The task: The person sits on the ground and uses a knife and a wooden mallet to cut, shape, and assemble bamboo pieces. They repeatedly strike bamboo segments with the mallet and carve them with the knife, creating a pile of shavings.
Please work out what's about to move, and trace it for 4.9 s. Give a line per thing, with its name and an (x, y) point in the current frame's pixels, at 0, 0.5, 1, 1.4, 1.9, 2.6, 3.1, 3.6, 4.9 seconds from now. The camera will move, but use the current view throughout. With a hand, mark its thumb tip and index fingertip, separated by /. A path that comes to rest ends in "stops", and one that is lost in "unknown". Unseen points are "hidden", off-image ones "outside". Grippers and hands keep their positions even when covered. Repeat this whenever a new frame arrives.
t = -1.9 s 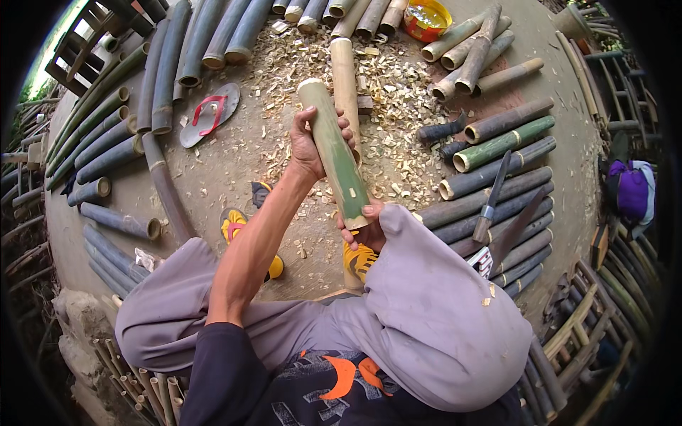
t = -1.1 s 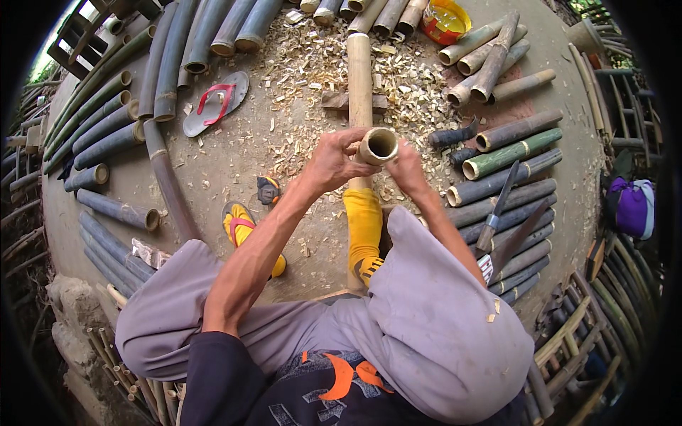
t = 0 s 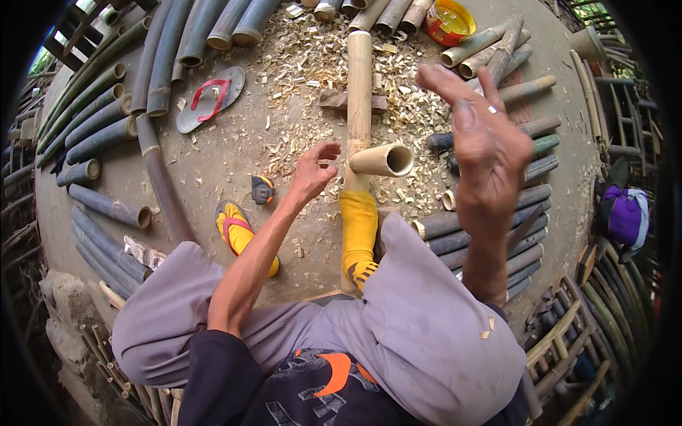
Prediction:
short green shaved bamboo tube: (380, 161) (393, 168) (396, 156) (435, 184) (263, 92) stops
long pale bamboo tube with a hole: (357, 173) (357, 173) (357, 173) (357, 173) (357, 173) (357, 173) (357, 173) (357, 173) (373, 113)
long dark purple-brown bamboo tube: (162, 190) (162, 190) (162, 190) (162, 190) (168, 176) (142, 183) (150, 90) (263, 117) (283, 111)
left hand: (336, 167)/(338, 146) (402, 176)/(396, 160) (406, 165)/(404, 152) (437, 188)/(438, 163) (192, 184)/(165, 184) (156, 176)/(145, 180) (180, 61)/(169, 51) (259, 158)/(255, 131) (279, 144)/(273, 125)
right hand: (406, 118)/(399, 120) (385, 141)/(379, 150) (390, 119)/(391, 135) (463, 151)/(447, 129) (415, 183)/(420, 167) (398, 183)/(400, 167) (426, 216)/(429, 202) (545, 230)/(549, 213) (403, 84)/(396, 89)

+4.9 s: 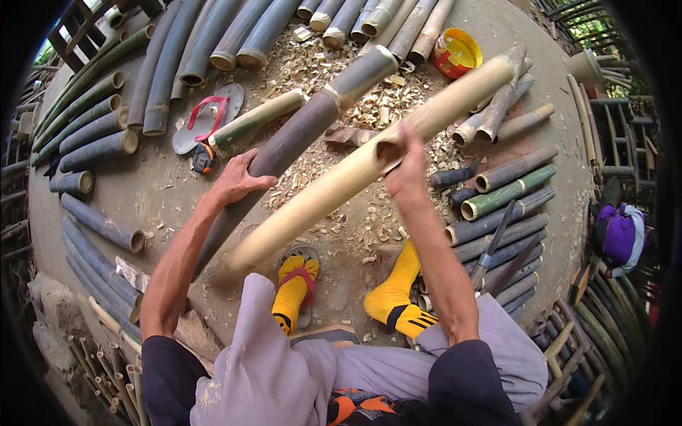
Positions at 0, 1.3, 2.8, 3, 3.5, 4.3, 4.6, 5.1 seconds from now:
long pale bamboo tube with a hole: (375, 160) (290, 225) (274, 235) (270, 230) (265, 232) (269, 229) (289, 228) (291, 226)
long dark purple-brown bamboo tube: (279, 152) (297, 198) (252, 209) (240, 209) (210, 227) (249, 203) (288, 203) (292, 201)
short carving knife with thick black handle: (455, 176) (455, 176) (451, 178) (474, 181) (437, 205) (392, 232) (396, 247) (395, 250)
left hand: (274, 183)/(266, 160) (260, 246)/(266, 196) (267, 252)/(261, 196) (255, 249)/(247, 194) (267, 245)/(258, 193) (252, 248)/(242, 194) (247, 251)/(241, 197) (244, 249)/(238, 196)
right hand: (404, 123)/(395, 126) (384, 210)/(398, 194) (451, 164)/(467, 171) (478, 167)/(476, 171) (436, 195)/(442, 192) (401, 211)/(406, 212) (407, 229)/(409, 230) (406, 234)/(407, 234)

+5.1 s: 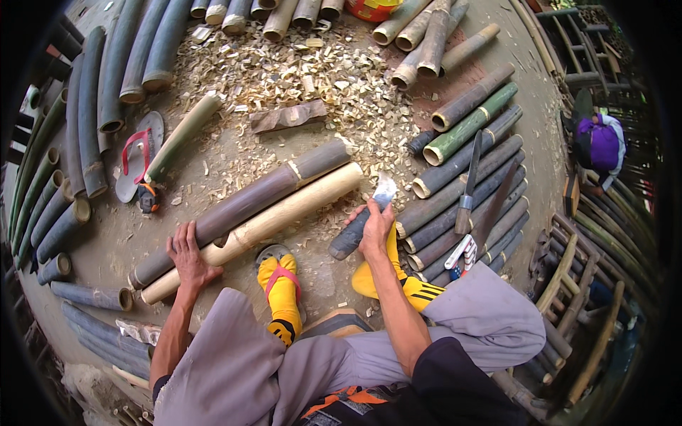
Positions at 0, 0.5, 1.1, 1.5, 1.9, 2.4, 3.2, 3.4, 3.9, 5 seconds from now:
long pale bamboo tube with a hole: (254, 230) (225, 249) (218, 253) (218, 253) (216, 252) (214, 254) (210, 256) (209, 256) (210, 258) (243, 239)
long dark purple-brown bamboo tube: (241, 208) (152, 263) (138, 272) (135, 270) (131, 264) (130, 266) (128, 268) (127, 268) (129, 269) (138, 271)
short carving knife with thick black handle: (362, 222) (308, 247) (377, 216) (273, 255) (261, 252) (264, 252) (249, 255) (250, 254) (239, 259) (402, 114)
right hand: (370, 199)/(372, 199) (308, 228)/(306, 211) (377, 189)/(379, 185) (272, 257)/(263, 233) (262, 255)/(252, 234) (263, 256)/(255, 236) (247, 258)/(236, 241) (248, 259)/(238, 243) (230, 260)/(222, 243) (371, 129)/(382, 115)

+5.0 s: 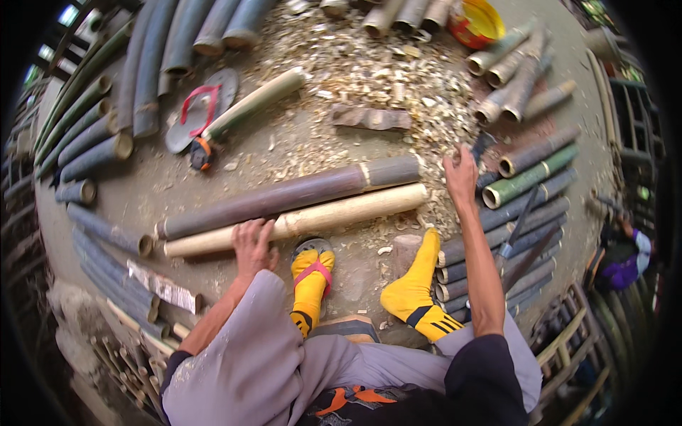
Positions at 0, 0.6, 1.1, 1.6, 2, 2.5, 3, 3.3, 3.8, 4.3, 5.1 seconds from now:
long pale bamboo tube with a hole: (295, 224) (281, 196) (156, 68) (152, 108) (192, 173) (185, 185) (124, 167) stops
long dark purple-brown bamboo tube: (290, 195) (290, 195) (290, 195) (290, 195) (290, 195) (290, 195) (285, 189) (282, 191) (373, 147) (383, 168) (367, 174)
short carving knife with thick black handle: (477, 151) (475, 159) (473, 164) stops
small notched wooden block: (370, 118) (370, 118) (370, 118) (370, 118) (370, 118) (370, 118) (370, 118) (370, 118) (370, 118) (378, 120) (359, 128)
left hand: (271, 248)/(269, 219) (264, 216)/(261, 203) (196, 95)/(140, 61) (113, 136)/(116, 108) (171, 162)/(178, 158) (186, 186)/(197, 176) (143, 174)/(132, 166) (256, 215)/(253, 185) (380, 192)/(361, 156) (349, 138)/(353, 105) (328, 149)/(334, 124)
right hand: (447, 156)/(459, 145) (473, 155)/(462, 156) unknown

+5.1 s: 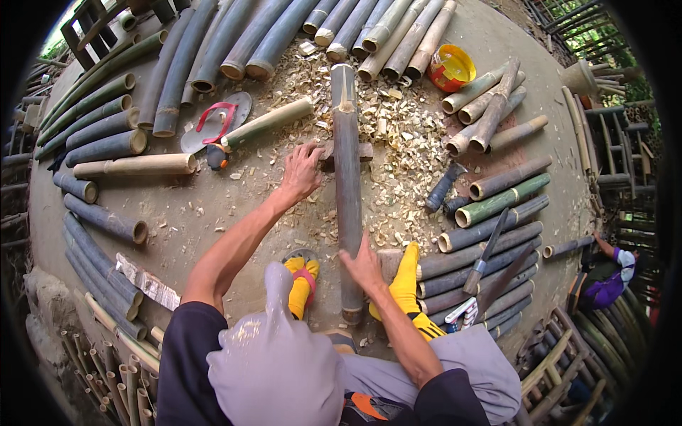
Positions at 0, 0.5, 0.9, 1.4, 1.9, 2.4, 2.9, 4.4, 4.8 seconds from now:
long dark purple-brown bamboo tube: (348, 192) (349, 174) stops
long-bladed machete knife: (487, 251) (487, 251) (487, 249) (485, 246) (359, 151) (313, 149) (306, 180) (291, 184) (299, 189)
wooden club mallet: (390, 265) (390, 265) (390, 265) (390, 265) (390, 265) (393, 267) (408, 218) (364, 181) (408, 140)
left hand: (316, 172)/(322, 151) (284, 178)/(288, 161) (261, 185)/(267, 166) (271, 221)/(276, 194) (373, 210)/(366, 194) (279, 183)/(276, 173) (279, 188)/(266, 189) (279, 192)/(260, 190) (280, 192)/(258, 190)
right hand: (343, 252)/(367, 228) (497, 226)/(502, 205) (469, 270)/(486, 254) (465, 269)/(469, 267) (402, 281)/(432, 257) (387, 316)/(400, 294) (410, 235)/(411, 217) (376, 196)/(387, 145) (383, 174)/(401, 124)

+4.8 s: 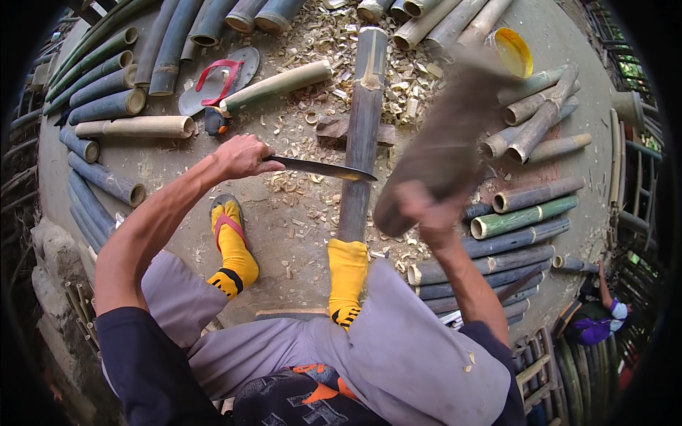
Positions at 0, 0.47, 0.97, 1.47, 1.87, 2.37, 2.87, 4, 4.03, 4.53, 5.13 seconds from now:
long-bladed machete knife: (304, 166) (297, 171) (295, 195) (300, 209) (298, 208) (296, 201) (297, 199) (289, 193) (289, 198) (298, 173) (303, 166)
wooden club mallet: (439, 149) (370, 185) (414, 211) (397, 230) (394, 228) (373, 233) (347, 319) (360, 214) (363, 215) (426, 229) (433, 175)
left hand: (281, 169)/(258, 162) (279, 175)/(262, 168) (259, 212)/(256, 197) (249, 206)/(250, 195) (248, 205)/(249, 195) (245, 193)/(252, 183) (251, 189)/(257, 181) (253, 188)/(261, 176) (254, 202)/(260, 189) (244, 183)/(247, 167) (252, 173)/(249, 161)
right hand: (397, 189)/(435, 126) (379, 228)/(401, 173) (399, 233)/(425, 201) (388, 265)/(416, 235) (387, 263)/(413, 231) (395, 258)/(384, 225) (373, 281)/(363, 255) (386, 250)/(390, 209) (387, 251)/(395, 210) (412, 253)/(451, 212) (400, 219)/(448, 164)

